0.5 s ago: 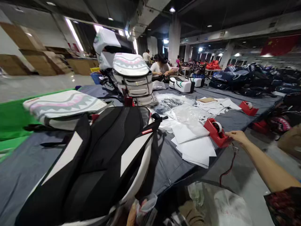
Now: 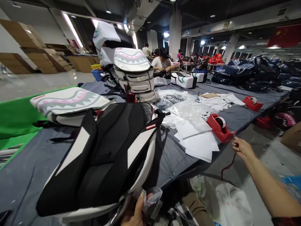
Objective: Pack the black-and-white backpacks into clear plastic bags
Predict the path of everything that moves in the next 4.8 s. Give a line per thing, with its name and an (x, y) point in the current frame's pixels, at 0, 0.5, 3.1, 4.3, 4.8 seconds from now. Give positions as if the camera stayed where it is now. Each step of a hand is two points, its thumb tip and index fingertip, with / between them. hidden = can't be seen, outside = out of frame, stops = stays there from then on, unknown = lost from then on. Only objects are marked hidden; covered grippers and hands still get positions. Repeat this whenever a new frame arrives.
black-and-white backpack: (113, 151) (116, 149) (140, 147) (140, 143) (135, 140)
piece of clear tape: (234, 135) (135, 202) hidden hidden hidden
left hand: (143, 192)/(140, 193) (139, 193)/(139, 184) (83, 120)/(77, 125) (71, 132)/(76, 137) unknown
right hand: (227, 134)/(235, 139) (135, 203)/(147, 200) (127, 152)/(126, 153) unknown

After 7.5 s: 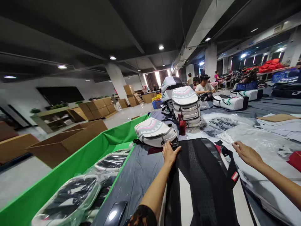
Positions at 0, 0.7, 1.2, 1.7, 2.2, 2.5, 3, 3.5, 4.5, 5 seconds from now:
black-and-white backpack: (202, 185) (204, 185) (205, 188) (204, 191) (200, 179) (196, 181) (204, 213) (199, 196) (202, 193) (197, 192)
left hand: (179, 147)/(172, 141) (215, 152)/(219, 151) (220, 141)/(222, 130) (225, 162)/(223, 163) (189, 171)/(184, 177) (179, 144)/(176, 141) (178, 170)/(178, 164) (190, 157)/(181, 150) (189, 160)/(185, 152) (213, 218)/(205, 214)
right hand: (228, 143)/(232, 150) (220, 156)/(223, 154) (247, 147)/(249, 150) (228, 132)/(227, 130) (191, 143)/(194, 138) (192, 145)/(195, 140) (198, 165)/(196, 161) (187, 152)/(188, 148) (193, 163)/(189, 158) (191, 175)/(188, 164)

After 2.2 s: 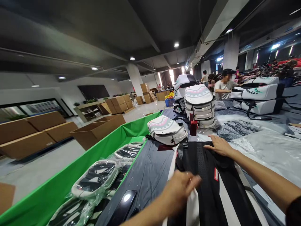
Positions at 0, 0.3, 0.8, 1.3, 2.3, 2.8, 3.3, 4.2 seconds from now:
black-and-white backpack: (209, 185) (204, 186) (211, 223) (206, 202) (210, 201) (204, 198) (207, 192) (207, 216)
left hand: (197, 176)/(191, 181) (189, 145)/(186, 141) (186, 171)/(186, 166) (199, 160)/(190, 152) (198, 163)/(194, 154) outside/(212, 225) (210, 215)/(212, 201) (203, 178)/(196, 165)
right hand: (202, 145)/(206, 140) (203, 148)/(206, 143) (208, 170)/(206, 166) (196, 154)/(197, 150) (202, 167)/(198, 161) (200, 179)/(197, 167) outside (202, 174)/(197, 165)

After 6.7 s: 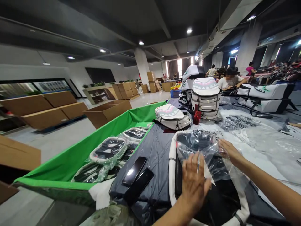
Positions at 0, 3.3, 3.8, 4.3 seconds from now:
black-and-white backpack: (207, 176) (199, 172) (199, 170) (198, 168)
clear plastic bag: (209, 157) (201, 175) (200, 173) (200, 172)
left hand: (201, 176)/(200, 160) (150, 186)/(152, 178) unknown

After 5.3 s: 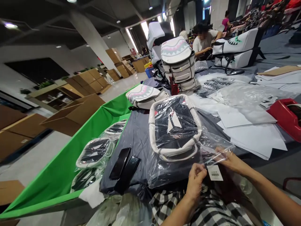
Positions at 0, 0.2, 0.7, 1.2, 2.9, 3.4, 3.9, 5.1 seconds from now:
clear plastic bag: (179, 141) (180, 142) (179, 144) (180, 141) (188, 135) (186, 135) (184, 136) (183, 131)
left hand: (207, 170)/(203, 173) (210, 172)/(209, 172) (218, 181)/(208, 188) (222, 178)/(220, 181) (206, 172)/(207, 163) (148, 182)/(150, 175) (146, 176)/(148, 175) (145, 172)/(153, 167)
right hand: (213, 157)/(214, 158) (216, 160)/(213, 157) (221, 176)/(221, 177) (236, 207)/(229, 197) unknown

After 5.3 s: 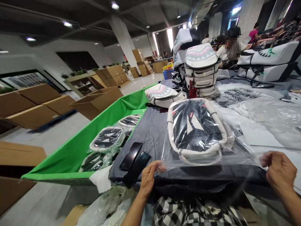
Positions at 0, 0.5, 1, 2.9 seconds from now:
black-and-white backpack: (196, 129) (196, 127) (198, 127) (201, 125)
left hand: (156, 162)/(162, 163) (201, 159)/(192, 151) (197, 155)/(193, 155) (200, 151)/(192, 156)
right hand: (267, 149)/(265, 156) (256, 144)/(254, 150) (259, 144)/(254, 149) outside

